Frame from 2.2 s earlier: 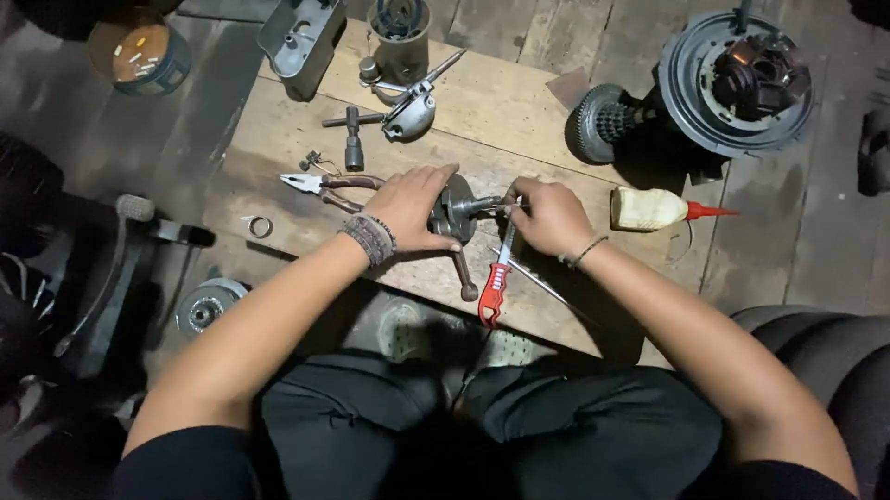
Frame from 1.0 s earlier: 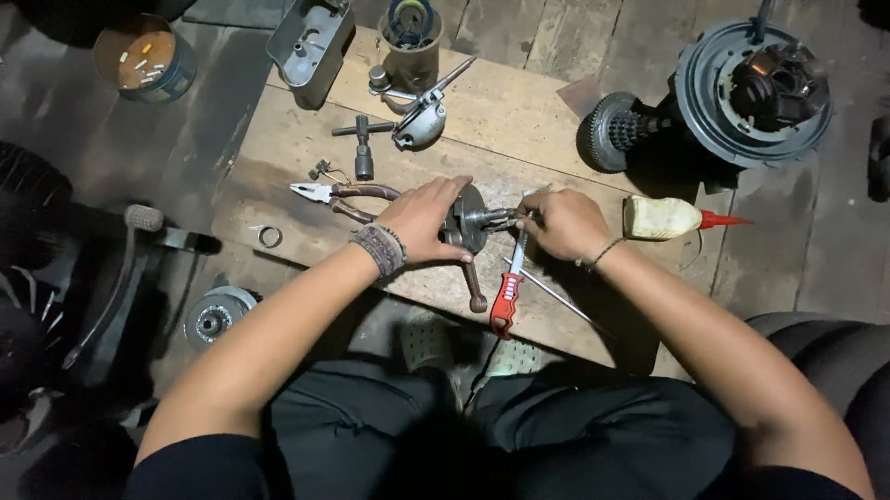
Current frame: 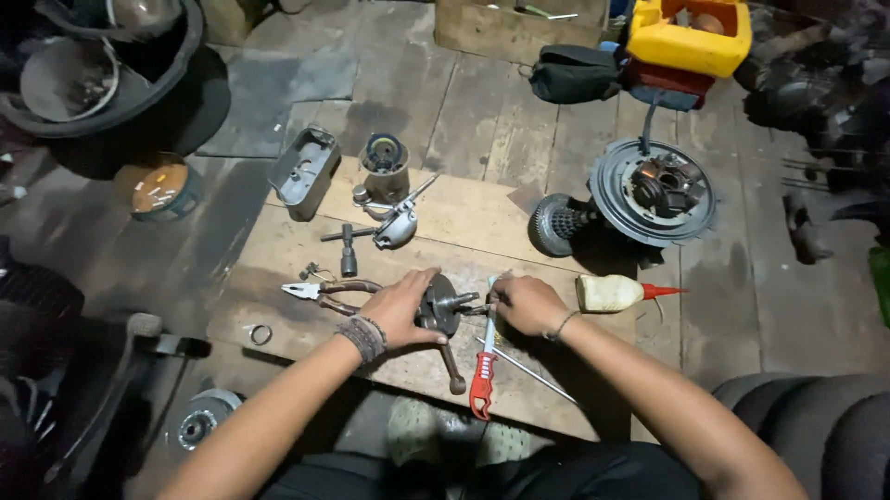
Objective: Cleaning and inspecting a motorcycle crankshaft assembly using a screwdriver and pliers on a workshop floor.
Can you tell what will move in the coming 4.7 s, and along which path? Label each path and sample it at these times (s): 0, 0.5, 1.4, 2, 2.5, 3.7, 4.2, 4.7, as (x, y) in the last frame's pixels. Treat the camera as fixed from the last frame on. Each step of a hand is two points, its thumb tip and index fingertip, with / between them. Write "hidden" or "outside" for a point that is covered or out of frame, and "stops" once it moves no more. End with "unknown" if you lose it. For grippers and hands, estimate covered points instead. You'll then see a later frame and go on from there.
right hand: (492, 307)/(498, 305) (489, 306)/(489, 303) (492, 318)/(501, 311) (497, 320)/(497, 318) (484, 319)/(484, 318) (485, 313)/(487, 310) (490, 312)/(492, 306) (500, 313)/(506, 312)

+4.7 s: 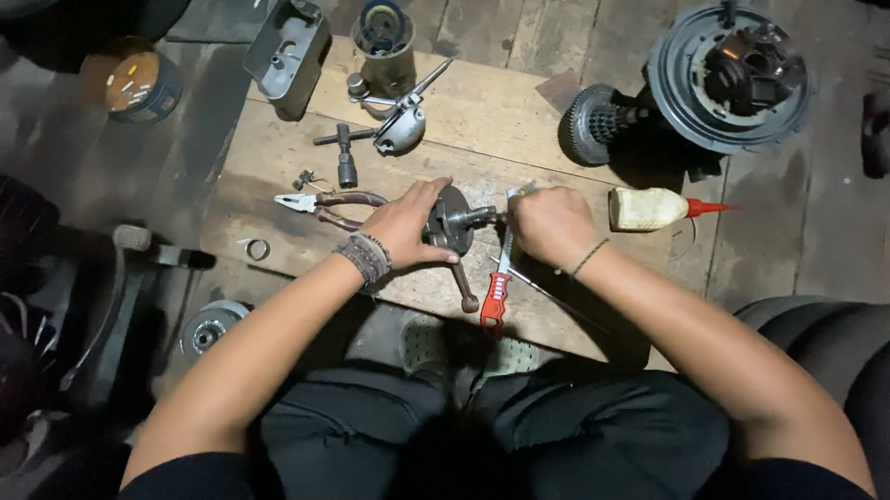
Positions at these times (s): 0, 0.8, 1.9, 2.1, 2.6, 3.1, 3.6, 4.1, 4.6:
small thin metal hand tool: (501, 217) (487, 227) (487, 235) (489, 231) (489, 225) (489, 217) (492, 218) (488, 240) (489, 233)
right hand: (518, 229)/(525, 228) (504, 234)/(507, 233) (514, 240)/(517, 242) (511, 238)/(514, 236) (514, 235)/(516, 234) (513, 223)/(511, 223) (514, 224)/(510, 219) (508, 241)/(506, 240) (512, 234)/(516, 234)

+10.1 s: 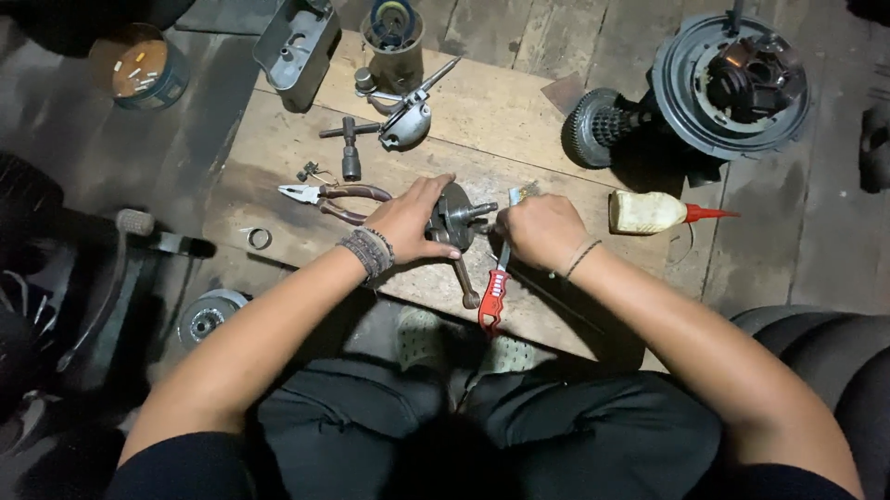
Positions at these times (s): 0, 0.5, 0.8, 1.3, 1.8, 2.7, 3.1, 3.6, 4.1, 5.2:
steel crankshaft with connecting rod: (455, 218) (454, 219) (454, 220) (453, 219) (452, 221) (454, 223) (455, 221) (449, 202) (447, 194) (447, 194)
small thin metal hand tool: (489, 229) (491, 228) (490, 225) (488, 231) (489, 243) (495, 224) (496, 220) (520, 190) (478, 210) (482, 200)
left hand: (456, 257)/(453, 177) (458, 257)/(452, 178) (455, 258)/(453, 178) (456, 255)/(452, 174) (456, 259)/(452, 180) (454, 260)/(454, 182) (456, 260)/(455, 181) (456, 229)/(445, 165) (461, 227)/(441, 156) (461, 225)/(439, 154)
right hand: (515, 235)/(523, 235) (520, 239)/(523, 236) (516, 234)/(517, 229) (505, 237)/(511, 243) (499, 244)/(508, 243) (504, 231)/(509, 231) (508, 220)/(510, 219) (532, 192)/(536, 191) (492, 219)/(493, 211) (505, 206)/(501, 204)

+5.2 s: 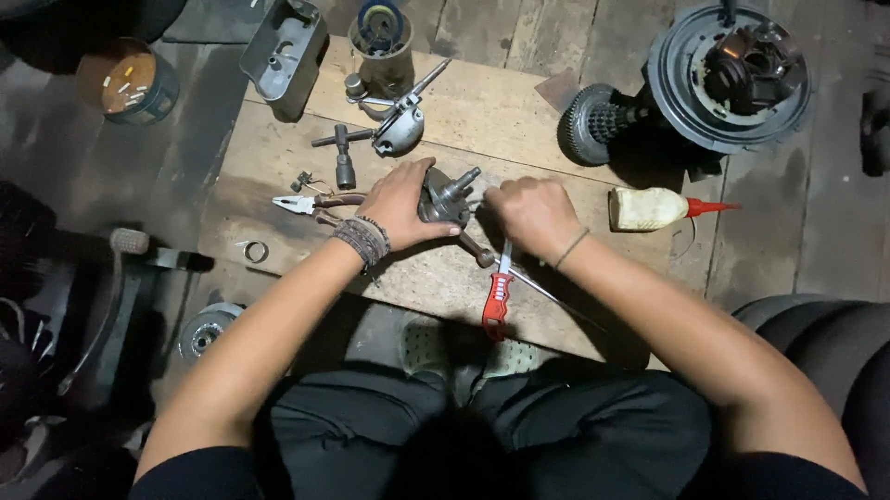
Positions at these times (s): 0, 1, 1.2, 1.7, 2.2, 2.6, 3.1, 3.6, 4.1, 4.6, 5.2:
small thin metal hand tool: (480, 203) (471, 209) (493, 187) (497, 200) (492, 200) (486, 210) (501, 199) (499, 209) (486, 225) (506, 199) (489, 216)
left hand: (459, 230)/(434, 158) (458, 230)/(434, 159) (457, 229)/(434, 159) (459, 230)/(434, 160) (456, 232)/(432, 158) (458, 231)/(433, 158) (458, 233)/(433, 161) (456, 236)/(436, 163) (460, 249)/(440, 172) (459, 253)/(442, 175) (456, 251)/(446, 177)
right hand: (503, 208)/(499, 206) (491, 216)/(493, 217) (513, 201)/(524, 200) (519, 194)/(515, 194) (510, 206)/(505, 200) (502, 220)/(499, 214) (525, 207)/(527, 200) (518, 222)/(517, 211) (498, 232)/(496, 226) (528, 204)/(531, 200) (510, 224)/(516, 220)

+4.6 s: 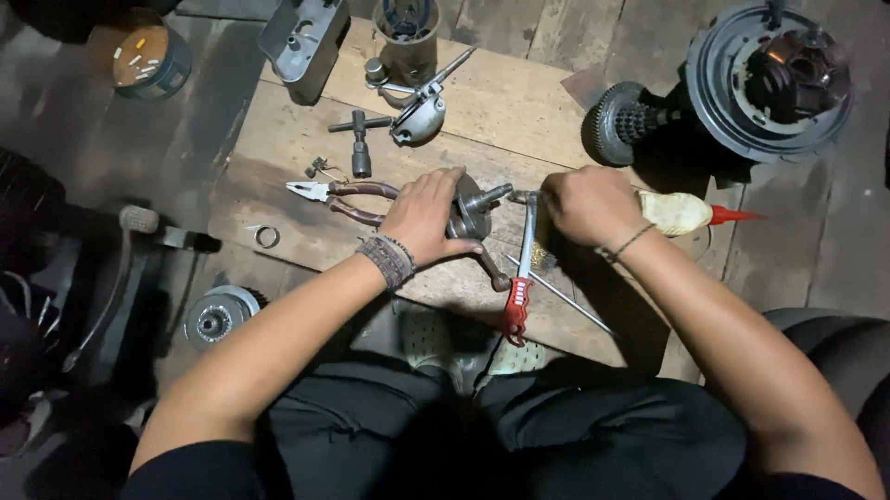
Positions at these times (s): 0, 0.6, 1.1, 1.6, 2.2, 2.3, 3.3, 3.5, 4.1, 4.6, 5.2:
small thin metal hand tool: (527, 197) (509, 213) (503, 224) (515, 214) (524, 204) (521, 194) (508, 227) (512, 217) (522, 211) (523, 218) (533, 179)
right hand: (551, 203)/(553, 200) (530, 223)/(536, 218) (516, 233)/(519, 228) (533, 222)/(534, 218) (551, 221)/(559, 213) (547, 228)/(556, 217) (531, 237)/(536, 233) (527, 228)/(535, 225) (521, 219)/(516, 218) (539, 224)/(545, 229) (558, 188)/(555, 192)

